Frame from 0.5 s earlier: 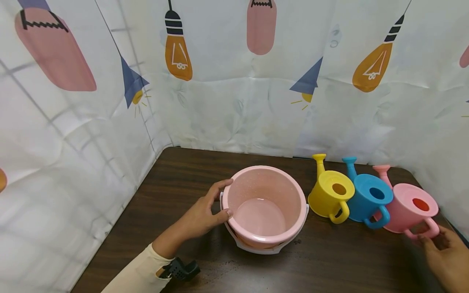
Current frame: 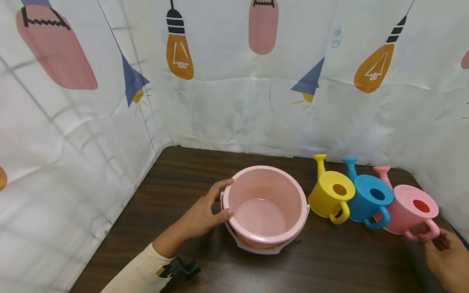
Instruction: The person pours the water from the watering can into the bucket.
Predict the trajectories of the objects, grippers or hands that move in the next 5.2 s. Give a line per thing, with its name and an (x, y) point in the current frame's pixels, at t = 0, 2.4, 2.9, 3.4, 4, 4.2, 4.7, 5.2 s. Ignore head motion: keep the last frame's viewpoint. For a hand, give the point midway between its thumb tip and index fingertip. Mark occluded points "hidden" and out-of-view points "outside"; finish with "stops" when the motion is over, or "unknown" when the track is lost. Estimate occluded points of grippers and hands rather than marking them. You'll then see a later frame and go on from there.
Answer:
pink watering can: (410, 210) hidden hidden (394, 192) (379, 194) (374, 194) (362, 195) (349, 197)

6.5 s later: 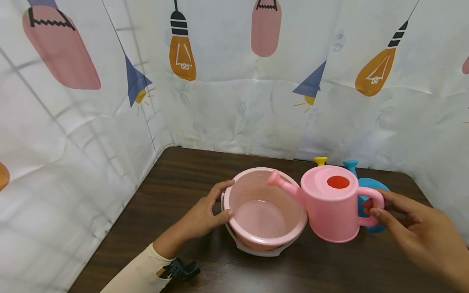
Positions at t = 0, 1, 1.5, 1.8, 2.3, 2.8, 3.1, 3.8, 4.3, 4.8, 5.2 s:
pink watering can: (331, 204) (323, 200) (320, 198) stops
right hand: (369, 205) (352, 189) (345, 185) stops

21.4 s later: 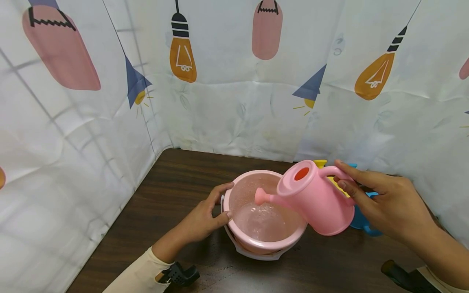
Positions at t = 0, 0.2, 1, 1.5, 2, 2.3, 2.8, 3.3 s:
right hand: (337, 178) (335, 177) (331, 177) (327, 177) (322, 175) (319, 174) (314, 174) (309, 173)

